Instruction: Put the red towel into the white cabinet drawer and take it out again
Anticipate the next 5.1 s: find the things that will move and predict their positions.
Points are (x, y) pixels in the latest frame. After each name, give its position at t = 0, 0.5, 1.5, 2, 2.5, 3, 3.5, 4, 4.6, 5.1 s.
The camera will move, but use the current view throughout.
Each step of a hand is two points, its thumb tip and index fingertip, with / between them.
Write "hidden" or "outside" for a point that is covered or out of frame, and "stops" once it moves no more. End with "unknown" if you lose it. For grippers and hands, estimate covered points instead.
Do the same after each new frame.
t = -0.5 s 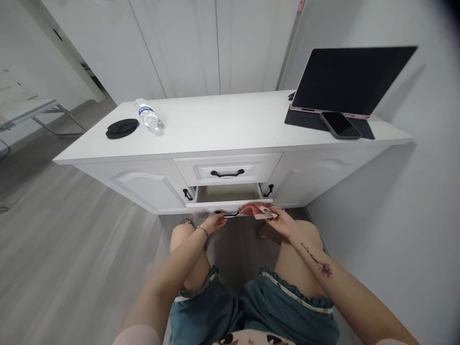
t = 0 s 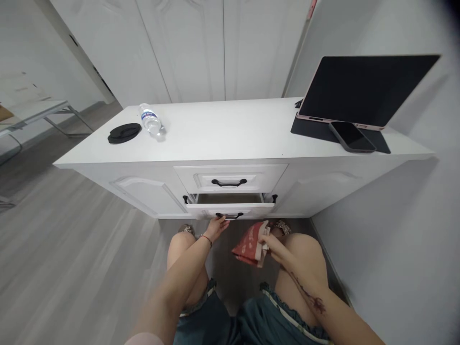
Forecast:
red patterned towel: hidden (247, 247) (240, 257) (232, 260) (234, 264) (236, 271) (236, 269) (234, 268) (239, 264) (245, 264)
left hand: (226, 216)/(223, 217) (226, 205)/(223, 209) (230, 239)/(237, 244) (221, 255)/(222, 249) (226, 261)/(221, 249) (222, 262)/(220, 258) (224, 264)/(222, 260) (222, 261)/(219, 257) (219, 229)/(217, 226) (223, 180)/(223, 182)

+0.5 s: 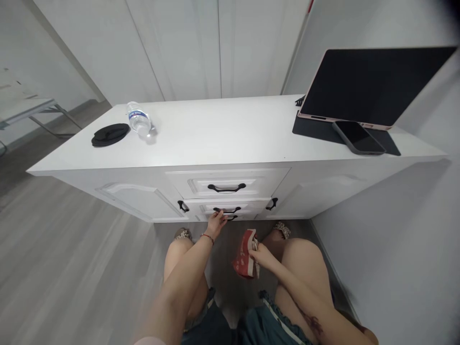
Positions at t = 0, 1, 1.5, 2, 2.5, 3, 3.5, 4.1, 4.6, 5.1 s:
red patterned towel: (247, 256) (240, 268) (230, 272) (233, 274) (235, 282) (235, 280) (233, 278) (239, 273) (245, 275) (252, 277)
left hand: (224, 210)/(220, 214) (229, 249)/(236, 253) (219, 268)/(220, 260) (224, 271)/(219, 258) (220, 273)/(219, 268) (222, 274)/(220, 269) (220, 270)/(217, 265) (216, 238)/(214, 233) (220, 186)/(220, 187) (220, 198)/(218, 200)

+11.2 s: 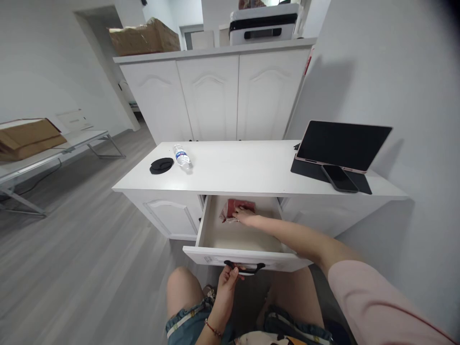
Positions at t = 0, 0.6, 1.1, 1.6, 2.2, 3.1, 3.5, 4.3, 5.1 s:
red patterned towel: (239, 209) (263, 216) (306, 239) (253, 229) (205, 234) (269, 241) (281, 248) (233, 255) (220, 244)
white drawer with black handle: (245, 259) (245, 253) (244, 239) stops
left hand: (237, 267)/(239, 268) (237, 259)/(237, 263) (237, 247)/(236, 251) (237, 251)/(236, 248) (233, 254)/(232, 250) (239, 259)/(233, 252) (239, 259)/(233, 252) (226, 265)/(226, 259) (225, 274)/(223, 272)
right hand: (237, 221)/(232, 219) (267, 213)/(261, 207) (303, 241)/(306, 225) (246, 249)/(238, 242) (200, 251)/(196, 251) (272, 257)/(257, 250) (277, 260)/(272, 249) (236, 253)/(238, 250) (239, 243)/(236, 238)

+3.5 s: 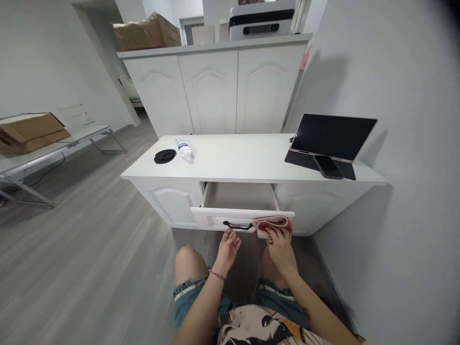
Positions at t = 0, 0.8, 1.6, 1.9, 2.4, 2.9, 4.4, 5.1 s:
red patterned towel: (272, 226) (230, 233) (219, 222) (242, 224) (273, 224) (282, 230) (256, 278) (240, 313)
white drawer with black handle: (239, 218) (239, 218) (239, 218) (239, 218) (240, 219) (240, 209) (239, 193) (239, 193)
left hand: (235, 235)/(230, 231) (224, 240)/(224, 235) (223, 248)/(221, 247) (233, 236)/(231, 235) (240, 225)/(237, 227) (240, 214)/(238, 217) (241, 266)/(254, 272) (237, 317)/(228, 299)
right hand: (269, 237)/(264, 227) (233, 232)/(235, 229) (235, 221)/(233, 216) (262, 223)/(259, 217) (290, 227)/(288, 222) (293, 230)/(292, 227) (266, 266)/(261, 261) (251, 309)/(244, 298)

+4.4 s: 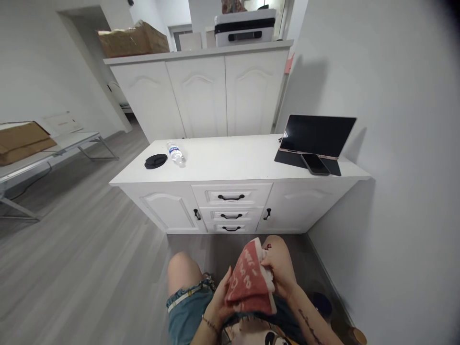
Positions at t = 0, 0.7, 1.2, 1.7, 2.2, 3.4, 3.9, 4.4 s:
red patterned towel: (250, 279) (236, 317) (242, 314) (254, 243) (257, 227) (264, 222) (265, 225) (253, 230)
white drawer with black handle: (231, 215) (231, 215) (231, 215) (231, 215) (231, 215) (233, 223) (233, 238) hidden
left hand: (235, 267)/(248, 272) (233, 321)/(224, 303) (233, 313)/(228, 297) (230, 259)/(228, 251) (225, 220)/(224, 220) (231, 229)/(231, 230) (230, 243)/(233, 246) unknown
right hand: (260, 265)/(254, 261) (246, 311)/(239, 300) (249, 305)/(244, 297) (253, 243)/(253, 238) (259, 224)/(261, 222) (271, 216)/(268, 218) (268, 221)/(267, 219) (249, 225)/(250, 222)

